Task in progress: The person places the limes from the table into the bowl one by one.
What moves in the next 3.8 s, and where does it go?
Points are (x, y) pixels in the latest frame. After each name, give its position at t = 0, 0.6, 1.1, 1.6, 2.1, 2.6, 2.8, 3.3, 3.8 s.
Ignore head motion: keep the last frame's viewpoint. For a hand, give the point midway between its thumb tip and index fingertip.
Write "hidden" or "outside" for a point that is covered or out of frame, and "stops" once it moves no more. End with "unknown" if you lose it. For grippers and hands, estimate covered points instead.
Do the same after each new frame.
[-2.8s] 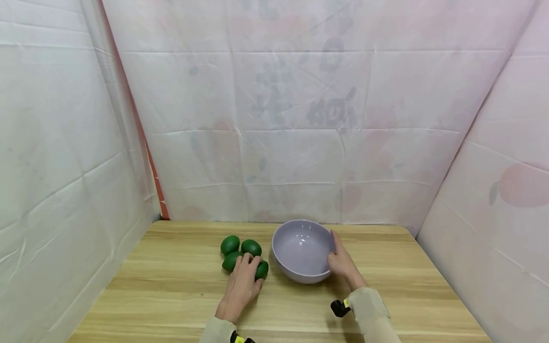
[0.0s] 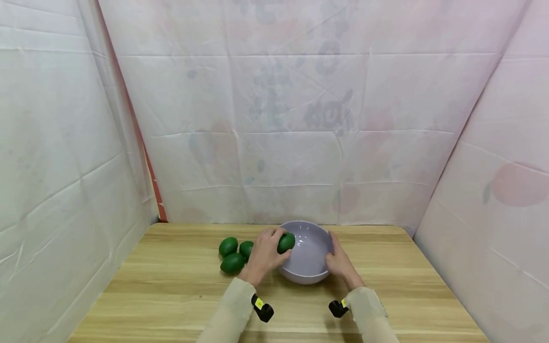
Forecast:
green lime: (285, 243) (290, 250) (291, 253) (291, 257) stops
left hand: (297, 244) (302, 253) (303, 257) (302, 261) (303, 261) (304, 261) (306, 260) (305, 250) (295, 245)

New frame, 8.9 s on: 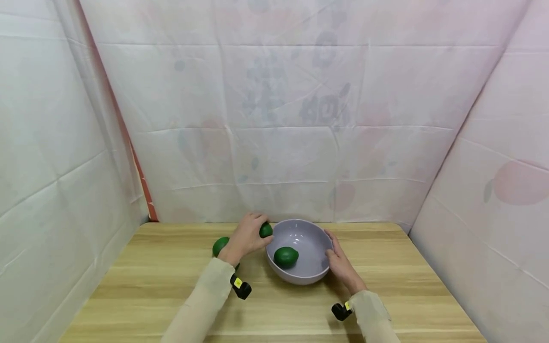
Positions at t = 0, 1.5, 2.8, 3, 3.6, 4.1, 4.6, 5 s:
green lime: (263, 230) (299, 246) (307, 257) (307, 258) (305, 262) (300, 265) (296, 266) (293, 267)
left hand: (279, 233) (317, 250) (324, 262) (324, 264) (322, 268) (317, 266) (318, 267) (319, 255)

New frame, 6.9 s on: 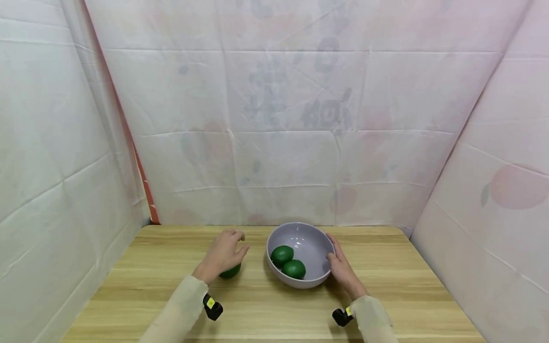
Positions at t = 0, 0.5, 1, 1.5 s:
left hand: (253, 247) (246, 255) (247, 260) (247, 267)

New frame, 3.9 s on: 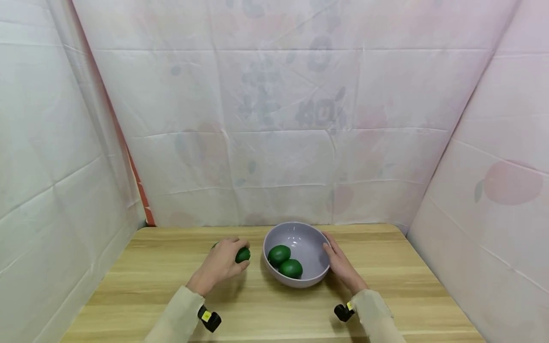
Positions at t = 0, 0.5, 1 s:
green lime: (240, 255) (250, 249) (261, 244)
left hand: (256, 260) (267, 250) (278, 245)

